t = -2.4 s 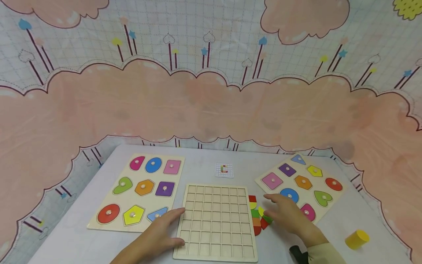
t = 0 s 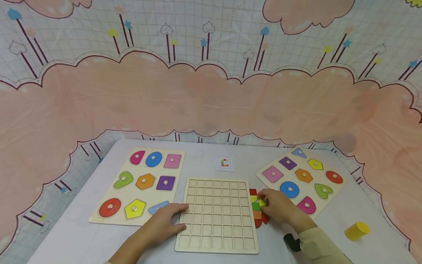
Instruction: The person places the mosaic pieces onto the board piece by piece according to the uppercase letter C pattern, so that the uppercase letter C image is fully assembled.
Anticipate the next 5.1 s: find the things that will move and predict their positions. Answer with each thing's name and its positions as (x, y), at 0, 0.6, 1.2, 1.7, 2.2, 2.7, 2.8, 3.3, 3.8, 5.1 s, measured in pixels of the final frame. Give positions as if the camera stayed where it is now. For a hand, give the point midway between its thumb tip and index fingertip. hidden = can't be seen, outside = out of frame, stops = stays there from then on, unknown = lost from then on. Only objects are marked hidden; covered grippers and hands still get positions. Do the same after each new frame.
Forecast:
yellow quarter-circle tile: (262, 202) (257, 196) (234, 190) (219, 189) (213, 189) (210, 190) stops
right hand: (254, 203) (249, 196) (227, 189) (212, 189) (206, 189) (204, 190) (203, 190) (204, 190) (204, 190) (232, 186)

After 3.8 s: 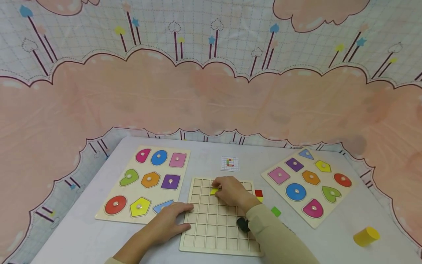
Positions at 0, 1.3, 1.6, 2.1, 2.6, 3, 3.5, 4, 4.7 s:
right hand: (209, 190) (238, 187) (248, 189) (255, 195) (256, 198) (258, 198) (261, 194) (259, 194) (254, 188)

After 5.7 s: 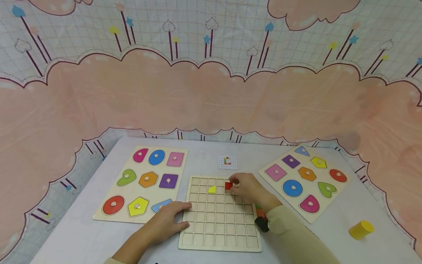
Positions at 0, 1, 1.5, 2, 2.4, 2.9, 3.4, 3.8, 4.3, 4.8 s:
red square tile: (228, 186) (222, 189) stops
right hand: (224, 185) (218, 187) (216, 189) (215, 188) (226, 180) (241, 181) (252, 191) (253, 194) stops

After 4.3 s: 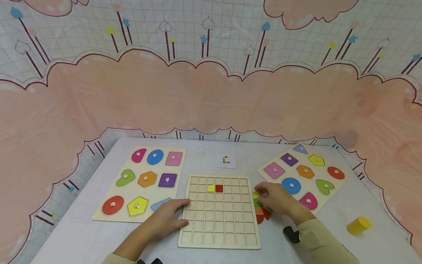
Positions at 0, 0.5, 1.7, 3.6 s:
right hand: (251, 195) (251, 193) (250, 190) (246, 188)

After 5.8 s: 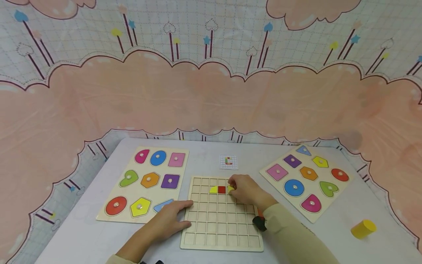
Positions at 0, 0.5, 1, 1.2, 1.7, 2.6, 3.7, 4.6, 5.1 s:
right hand: (225, 188) (224, 188) (224, 189) (224, 189) (225, 190) (237, 189) (253, 198) stops

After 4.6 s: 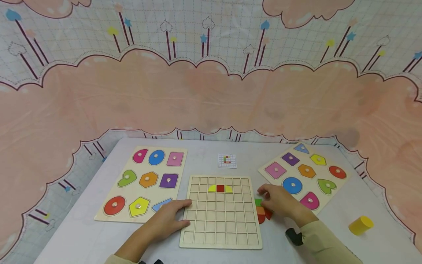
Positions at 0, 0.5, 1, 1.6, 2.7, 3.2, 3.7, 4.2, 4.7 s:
green square tile: (258, 202) (258, 202) (258, 200) (259, 199) (252, 194) (235, 194) (222, 195) (215, 195) (213, 196)
right hand: (254, 199) (254, 199) (254, 199) (255, 199) (249, 194) (232, 193) (220, 194) (213, 195) (210, 195)

